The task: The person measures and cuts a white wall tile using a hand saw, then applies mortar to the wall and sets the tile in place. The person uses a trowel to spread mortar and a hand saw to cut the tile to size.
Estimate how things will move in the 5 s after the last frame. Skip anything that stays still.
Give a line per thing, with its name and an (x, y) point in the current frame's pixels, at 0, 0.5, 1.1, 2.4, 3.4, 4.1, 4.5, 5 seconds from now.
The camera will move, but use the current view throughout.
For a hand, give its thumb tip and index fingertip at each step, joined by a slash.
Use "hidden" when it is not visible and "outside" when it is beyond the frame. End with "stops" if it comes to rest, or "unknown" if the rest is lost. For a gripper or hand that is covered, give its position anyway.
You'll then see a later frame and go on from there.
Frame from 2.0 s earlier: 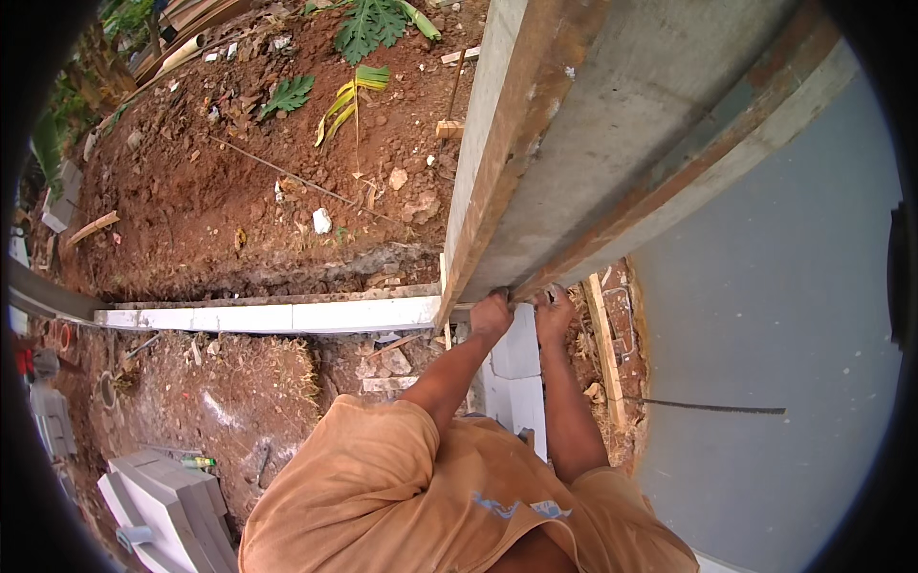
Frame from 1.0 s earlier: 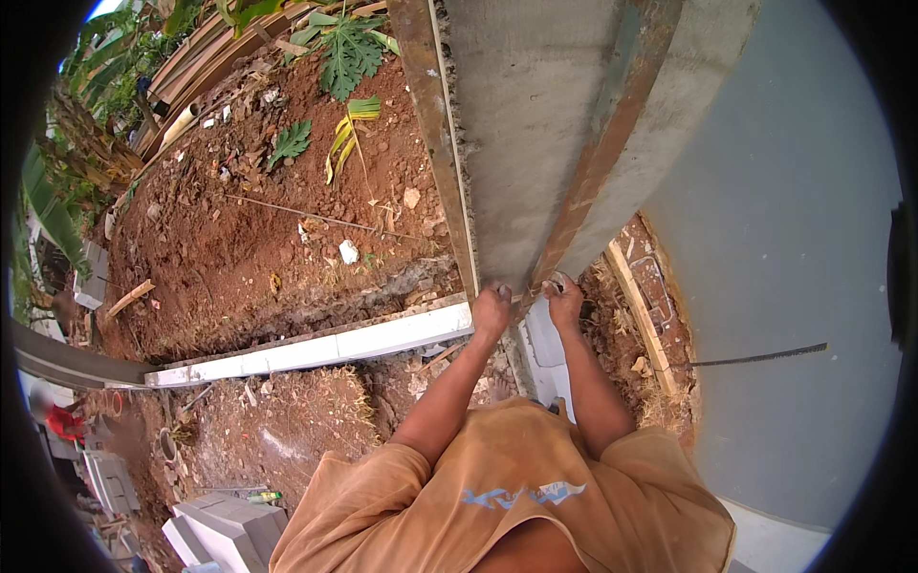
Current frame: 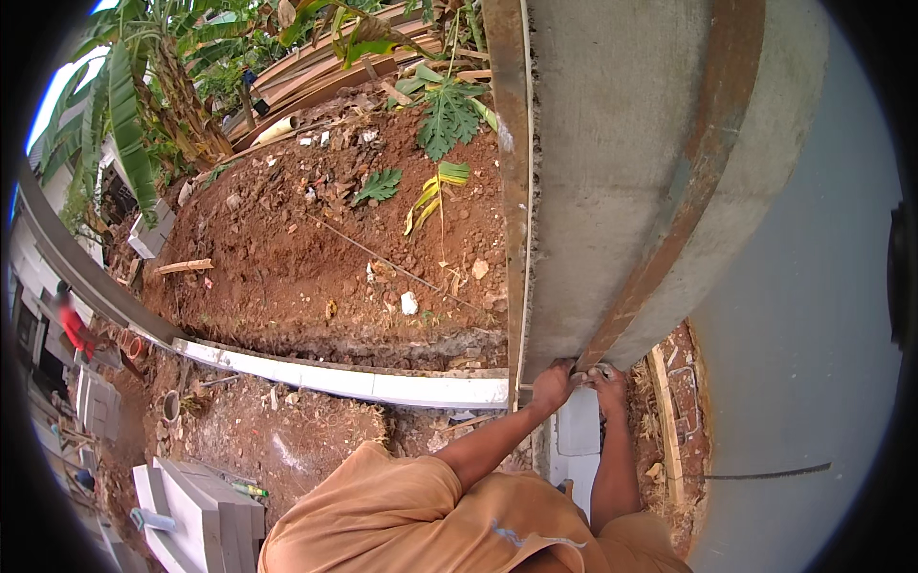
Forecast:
left hand: (582, 377)/(572, 366) (589, 376)/(581, 367) (582, 382)/(578, 362) (537, 527)/(541, 522) outside outside outside outside
right hand: (591, 369)/(591, 366) (598, 367)/(601, 362) (600, 386)/(613, 369) outside outside outside outside outside

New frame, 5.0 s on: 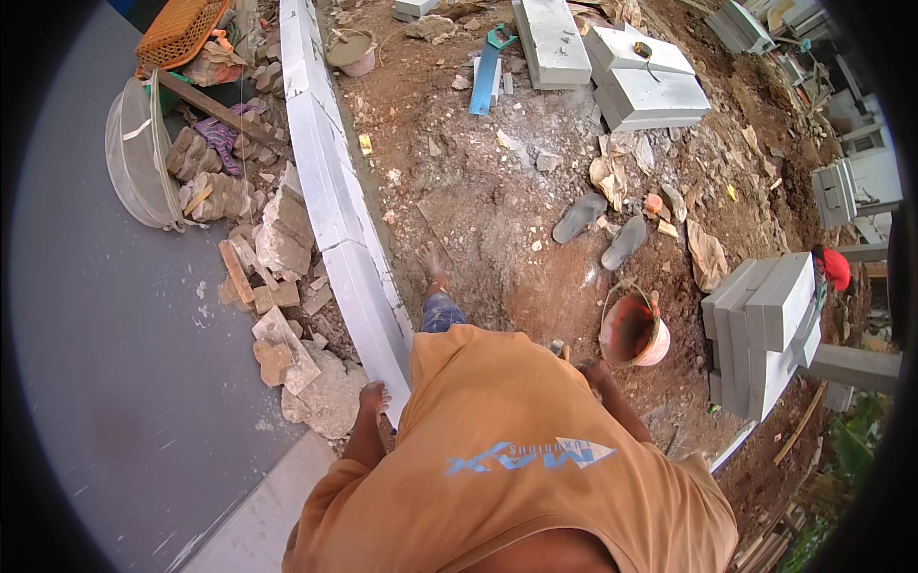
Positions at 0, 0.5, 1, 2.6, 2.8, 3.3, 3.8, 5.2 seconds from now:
left hand: (382, 381)/(384, 382) (292, 177)/(295, 179) (329, 288)/(333, 296) (298, 13)/(298, 18) (311, 19)/(312, 23) outside outside outside
right hand: (577, 369)/(577, 363) (513, 210)/(511, 209) (483, 179)/(482, 181) outside/(406, 2) outside outside outside outside

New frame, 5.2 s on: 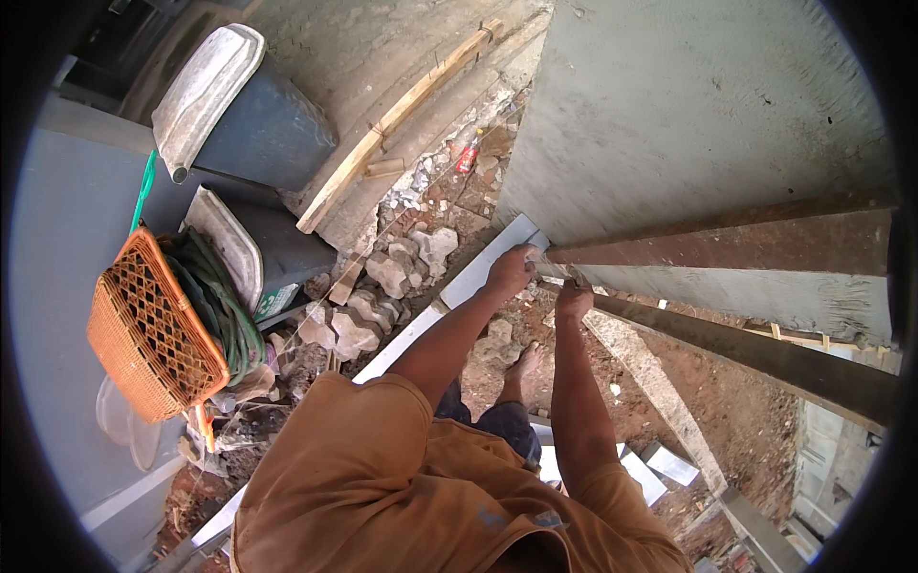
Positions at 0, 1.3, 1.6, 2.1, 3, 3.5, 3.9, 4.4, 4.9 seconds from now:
thin mason's string line: (390, 222) (383, 231) (384, 236) (378, 237) (390, 257) (382, 237) (388, 247) (386, 235) (384, 226)
left hand: (535, 265)/(539, 255) (544, 266)/(541, 265) (558, 285)/(552, 285) (558, 280)/(559, 283) (553, 251)/(551, 255) (576, 237)/(573, 243) (554, 232)/(551, 239) (571, 262)/(554, 231) (573, 270)/(560, 232)
right hand: (570, 278)/(573, 273) (579, 283)/(571, 278) (563, 280)/(554, 278) (568, 274)/(565, 272) (588, 275)/(588, 280) (611, 274)/(605, 278) (616, 293)/(606, 296) (611, 294)/(601, 295) (608, 282)/(605, 285)

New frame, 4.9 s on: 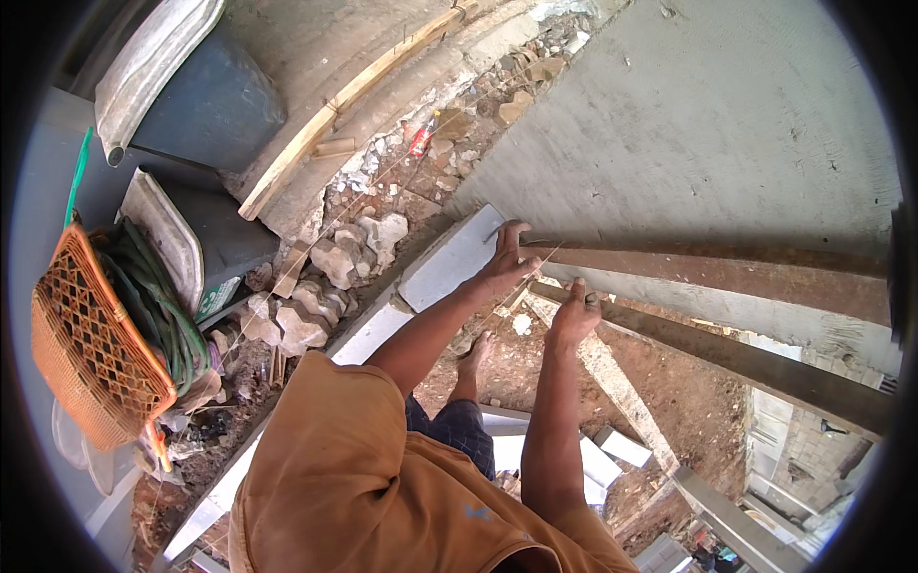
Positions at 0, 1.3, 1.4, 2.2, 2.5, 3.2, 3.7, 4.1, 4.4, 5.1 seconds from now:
thin mason's string line: (337, 218) (331, 233) (331, 233) (329, 231) (307, 254) (311, 294) (324, 283) (324, 263) (330, 263) (350, 275)
left hand: (542, 264)/(524, 224) (541, 259)/(525, 234) (541, 257)/(524, 234) (541, 244)/(536, 246) (525, 263)/(521, 263) (513, 303)/(528, 276) (471, 215)/(477, 211) (485, 182)/(491, 176) (551, 185)/(534, 175) (575, 236)/(581, 209)
right hand: (579, 277)/(575, 280) (598, 289)/(589, 296) (598, 290)/(589, 296) (580, 295)/(573, 304) (573, 300)/(573, 305) (521, 270)/(517, 272) (526, 257)/(528, 255) (538, 247)/(558, 253) (542, 247)/(559, 256) (537, 247)/(552, 253)

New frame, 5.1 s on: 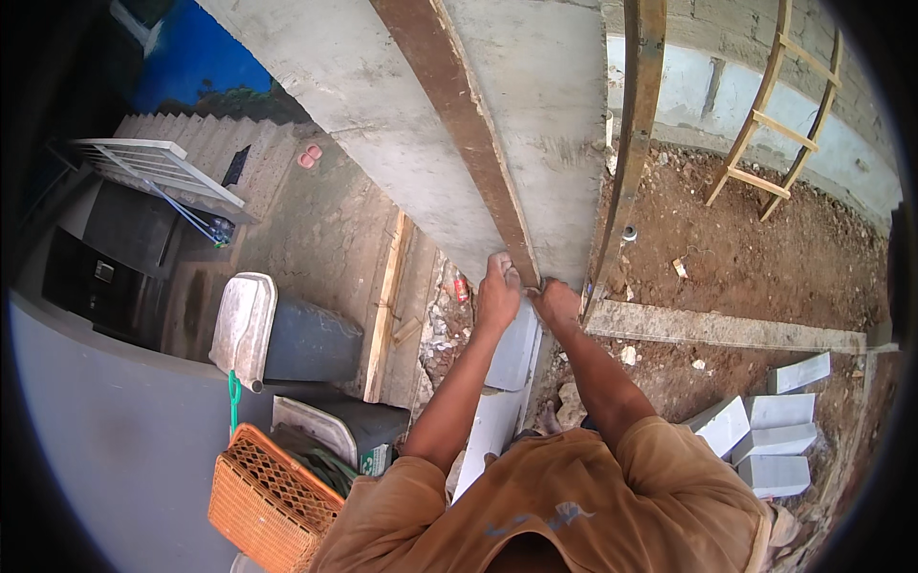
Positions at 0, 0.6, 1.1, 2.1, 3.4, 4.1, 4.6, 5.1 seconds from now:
thin mason's string line: (423, 375) (420, 396) (413, 418) (413, 418) hidden (413, 390) (412, 396) (411, 415)
left hand: (513, 273)/(506, 257) (540, 268)/(540, 269) (532, 251)/(538, 250) (470, 288)/(466, 284) (463, 267)/(459, 263) (475, 274)/(471, 270) (483, 274)/(476, 269) (526, 284)/(513, 261)
right hand: (527, 295)/(546, 291) (531, 292)/(545, 292) (530, 276)/(544, 279) (525, 295)/(545, 291) (513, 275)/(536, 267) (529, 279)/(548, 270) stops

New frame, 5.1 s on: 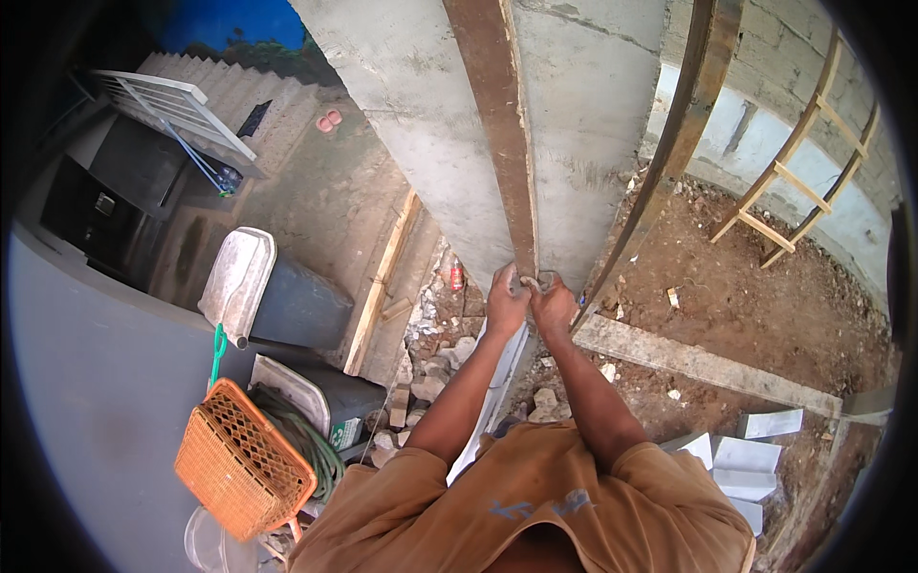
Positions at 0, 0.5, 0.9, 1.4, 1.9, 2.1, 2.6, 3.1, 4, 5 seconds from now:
thin mason's string line: (390, 394) (389, 402) (352, 535) (352, 535) (352, 535) (352, 535) (352, 535) (352, 535) hidden hidden
left hand: (525, 286)/(516, 262) (514, 277)/(514, 269) (510, 342)/(503, 325) (511, 483)/(505, 484) (537, 510)/(533, 509) (615, 518)/(617, 517) (566, 553)/(565, 550) (685, 452)/(683, 447) (593, 519)/(596, 511) outside
right hand: (527, 283)/(547, 281) (531, 294)/(552, 280) (610, 401)/(614, 389) (635, 418)/(637, 416) (579, 367)/(576, 363) (545, 383)/(538, 378) (474, 489)/(464, 482) (501, 524)/(491, 518) (461, 544)/(456, 541) outside

